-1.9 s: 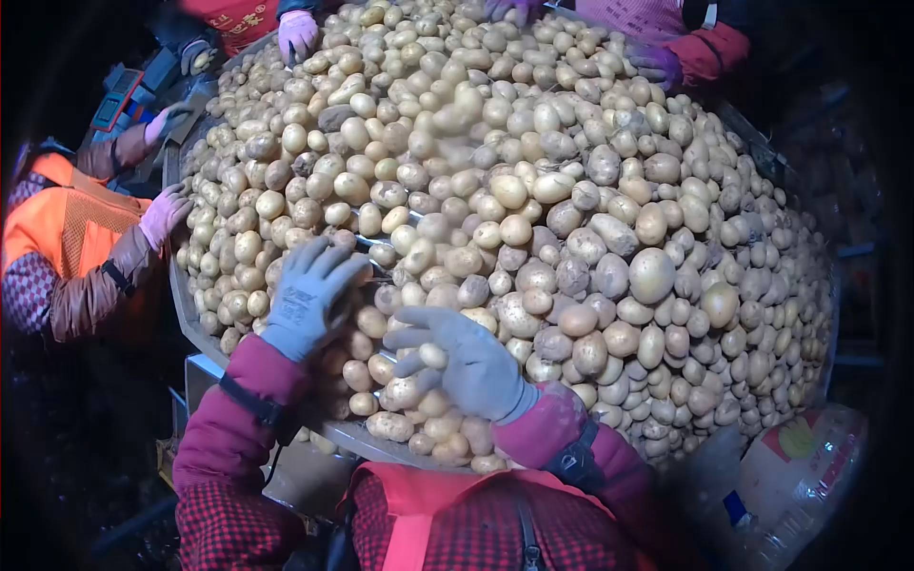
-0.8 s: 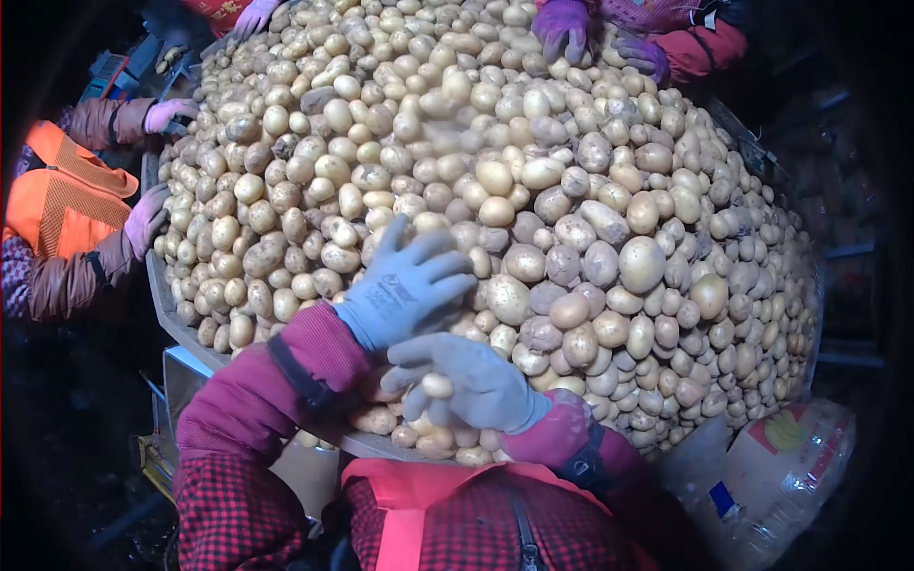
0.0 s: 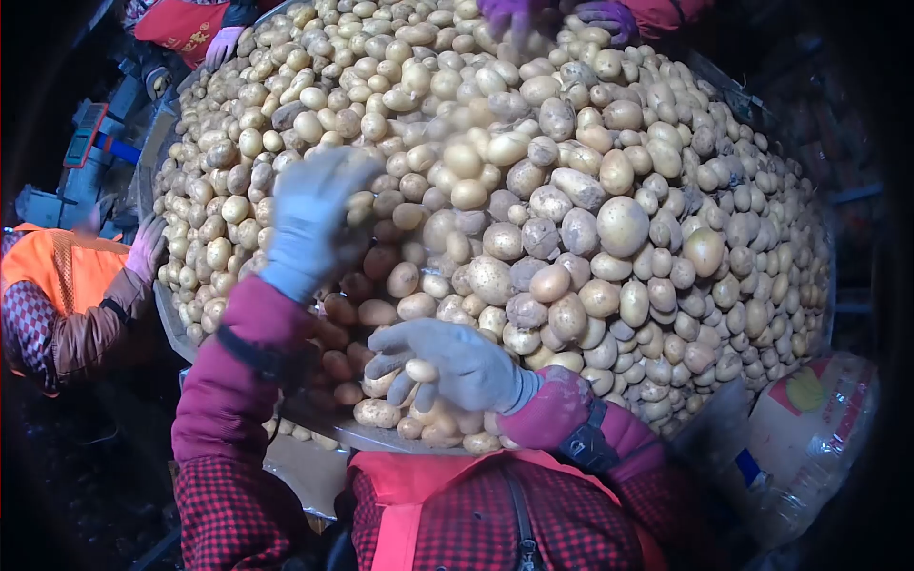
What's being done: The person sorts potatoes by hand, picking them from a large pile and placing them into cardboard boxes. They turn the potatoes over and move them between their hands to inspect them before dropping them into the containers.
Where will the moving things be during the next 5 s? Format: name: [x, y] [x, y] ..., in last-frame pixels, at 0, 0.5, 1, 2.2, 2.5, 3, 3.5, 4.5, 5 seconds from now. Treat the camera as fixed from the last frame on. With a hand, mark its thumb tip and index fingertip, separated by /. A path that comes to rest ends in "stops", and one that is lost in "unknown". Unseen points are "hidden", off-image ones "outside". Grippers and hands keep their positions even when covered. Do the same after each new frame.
handful of small potatoes: [421, 371] [421, 370] [418, 370] [421, 368] [420, 368] [423, 374] [419, 373] [450, 391] [456, 388]
left hand: [369, 213]/[381, 162] [422, 162]/[436, 133] [440, 220]/[456, 176] [402, 242]/[409, 207] [327, 268]/[333, 243] [428, 274]/[432, 215] [421, 255]/[415, 230] [323, 268]/[312, 243] [365, 288]/[352, 251]
right hand: [407, 364]/[374, 340] [409, 337]/[375, 344] [406, 360]/[376, 340] [409, 358]/[377, 341] [407, 358]/[375, 338] [408, 370]/[376, 341] [409, 357]/[372, 336] [448, 370]/[409, 348] [464, 344]/[416, 338]

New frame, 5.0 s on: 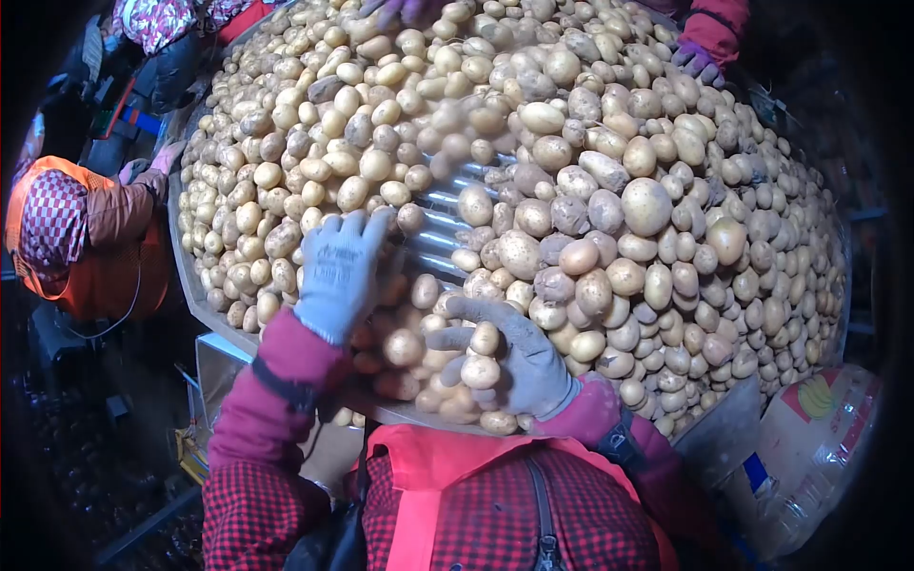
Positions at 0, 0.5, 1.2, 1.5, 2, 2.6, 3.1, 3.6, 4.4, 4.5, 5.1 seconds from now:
handful of small potatoes: [483, 355] [500, 356] [558, 323] [550, 324] [543, 324] [542, 325] [523, 325] [527, 331] [494, 394] [489, 402] [497, 389]
left hand: [396, 255]/[386, 217] [406, 239]/[398, 225] [436, 359]/[445, 313] [328, 293]/[313, 259] [448, 337]/[457, 284] [412, 332]/[424, 310] [456, 328]/[462, 279] [465, 410]/[488, 389] [626, 329]/[649, 313] [608, 312]/[627, 303] [383, 286]/[379, 274]
right hand: [494, 311]/[445, 304] [507, 301]/[451, 303] [587, 278]/[530, 268] [588, 281]/[525, 268] [577, 275]/[514, 265] [576, 276]/[508, 268] [544, 289]/[494, 271] [555, 283]/[496, 271] [486, 391]/[444, 379] [483, 387]/[439, 390] [515, 346]/[449, 351]

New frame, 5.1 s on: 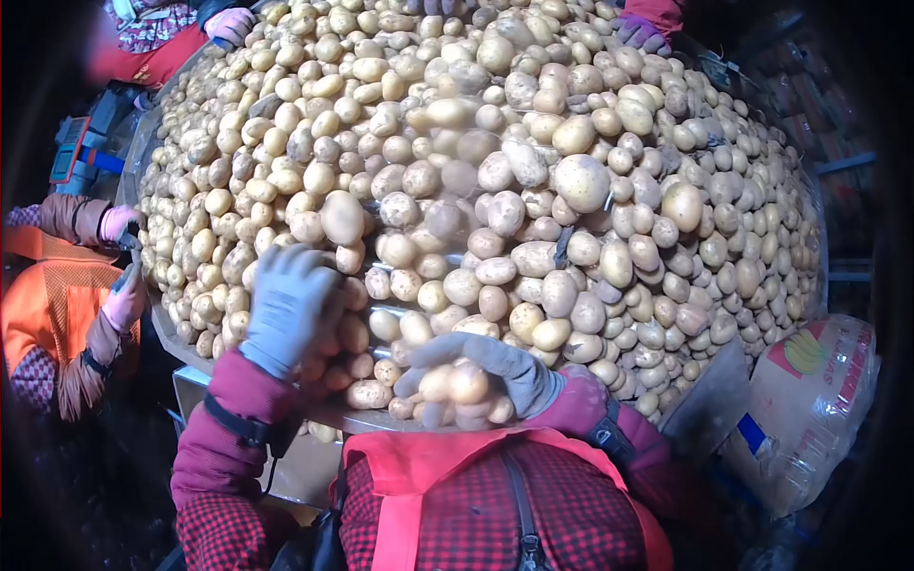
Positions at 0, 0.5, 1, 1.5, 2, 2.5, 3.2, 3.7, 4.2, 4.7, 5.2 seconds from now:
handful of small potatoes: [457, 390] [456, 375] [457, 370] [458, 367] [460, 362] stops
left hand: [337, 299]/[331, 287] [475, 208]/[451, 156] [368, 302]/[358, 269] [407, 203]/[416, 163] [356, 177]/[343, 161] [392, 232]/[399, 209] [369, 151]/[388, 123] [416, 196]/[446, 171] [431, 189]/[426, 182] [425, 208]/[460, 191] [373, 227]/[413, 197]
right hand: [469, 344]/[405, 356] [468, 331]/[413, 341] [476, 332]/[417, 332] [471, 343]/[415, 326] [481, 311]/[418, 322] [473, 310]/[417, 321] [480, 306]/[418, 319] [474, 313]/[418, 319] [481, 304]/[416, 320] stops

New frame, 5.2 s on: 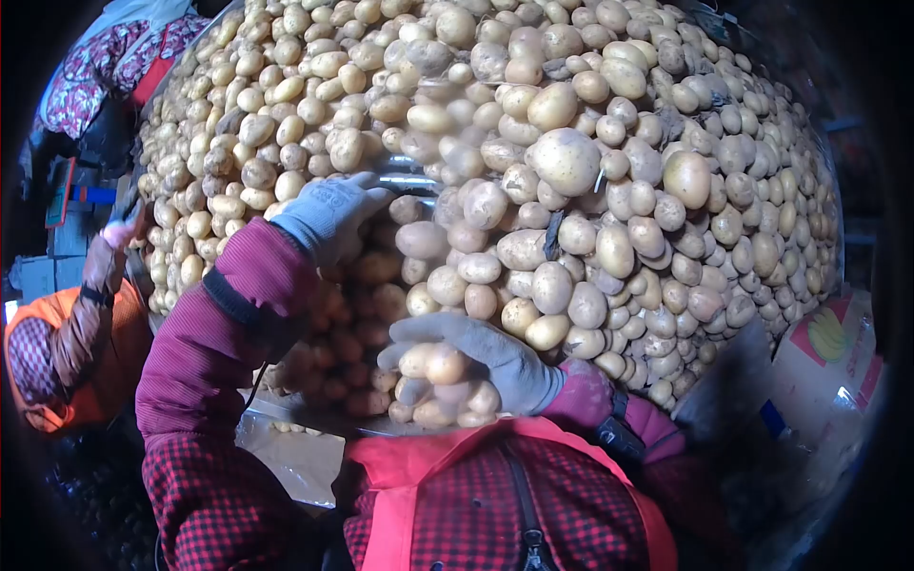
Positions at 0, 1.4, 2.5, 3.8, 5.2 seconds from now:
handful of small potatoes: [436, 374] [447, 343] [444, 456] [450, 429] [479, 407]
left hand: [349, 231]/[388, 194] [405, 364]/[427, 335] [410, 363]/[399, 312] [352, 248]/[351, 240] [305, 327]/[320, 286]
right hand: [452, 322]/[396, 333] [465, 310]/[409, 323] [446, 425]/[389, 415] [435, 390]/[398, 399] [481, 358]/[421, 368]

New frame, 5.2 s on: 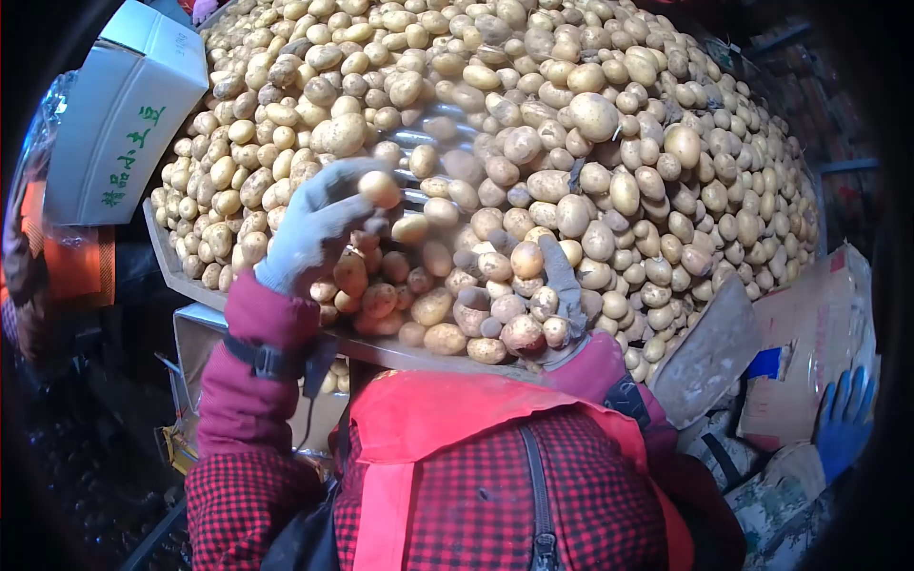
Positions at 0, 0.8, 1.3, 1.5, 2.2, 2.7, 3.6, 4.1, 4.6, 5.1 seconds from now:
handful of small potatoes: [514, 297] [441, 244] [394, 286] [356, 319] [263, 442] [192, 453] hidden hidden hidden hidden
left hand: [366, 194]/[383, 169] [439, 280]/[384, 204] [421, 309]/[364, 263] [382, 345]/[330, 291] [253, 458]/[231, 456] [186, 469]/[179, 473] [300, 381]/[263, 357] [532, 370]/[570, 325] [507, 335]/[532, 291] [364, 184]/[350, 127]
right hand: [522, 246]/[462, 258] [495, 191]/[434, 177] [419, 254]/[360, 258] [374, 290]/[332, 287] [263, 415]/[256, 405] [178, 438]/[193, 447] [320, 388]/[312, 357] [568, 369]/[620, 339] [535, 299]/[560, 233] [370, 149]/[409, 84]

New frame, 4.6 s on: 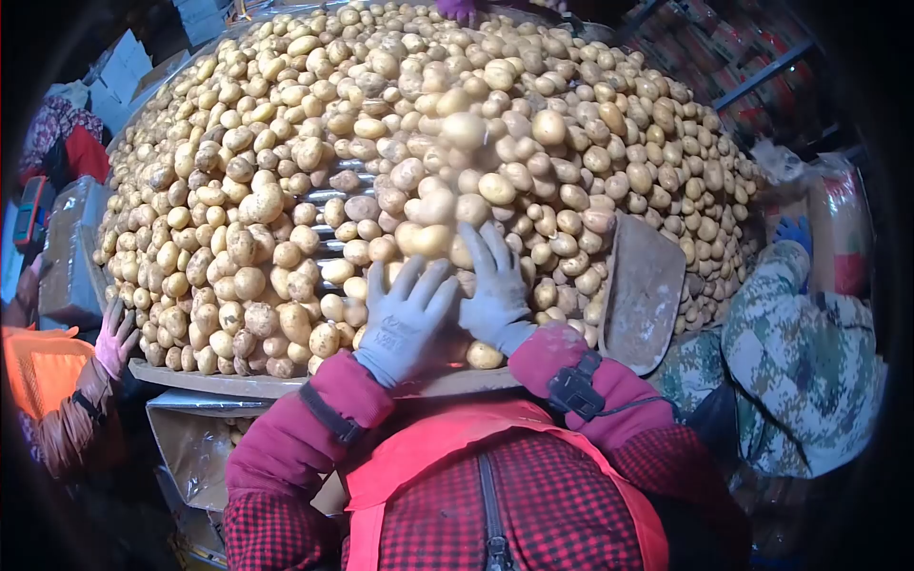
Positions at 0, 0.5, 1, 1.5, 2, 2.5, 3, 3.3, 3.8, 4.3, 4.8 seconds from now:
large oval potato: hidden hidden hidden hidden hidden [367, 198] [375, 225] [372, 214] [387, 208] [302, 351] [255, 449]
left hand: [448, 329]/[454, 278] [293, 235]/[272, 187] [264, 212]/[219, 173] [257, 184]/[224, 163] [206, 173]/[192, 159] [257, 271]/[230, 235] [243, 168]/[224, 148] [243, 148]/[227, 151] [270, 203]/[288, 176] [249, 349]/[312, 315] [235, 460]/[273, 434]
right hand: [463, 292]/[463, 225] [292, 203]/[313, 143] [227, 163]/[241, 126] [381, 124]/[376, 106] [338, 225]/[340, 187] [347, 206]/[356, 183] [375, 205]/[359, 203] [376, 194]/[352, 196] [389, 216]/[370, 193] [303, 354]/[274, 316] [293, 411]/[265, 384]

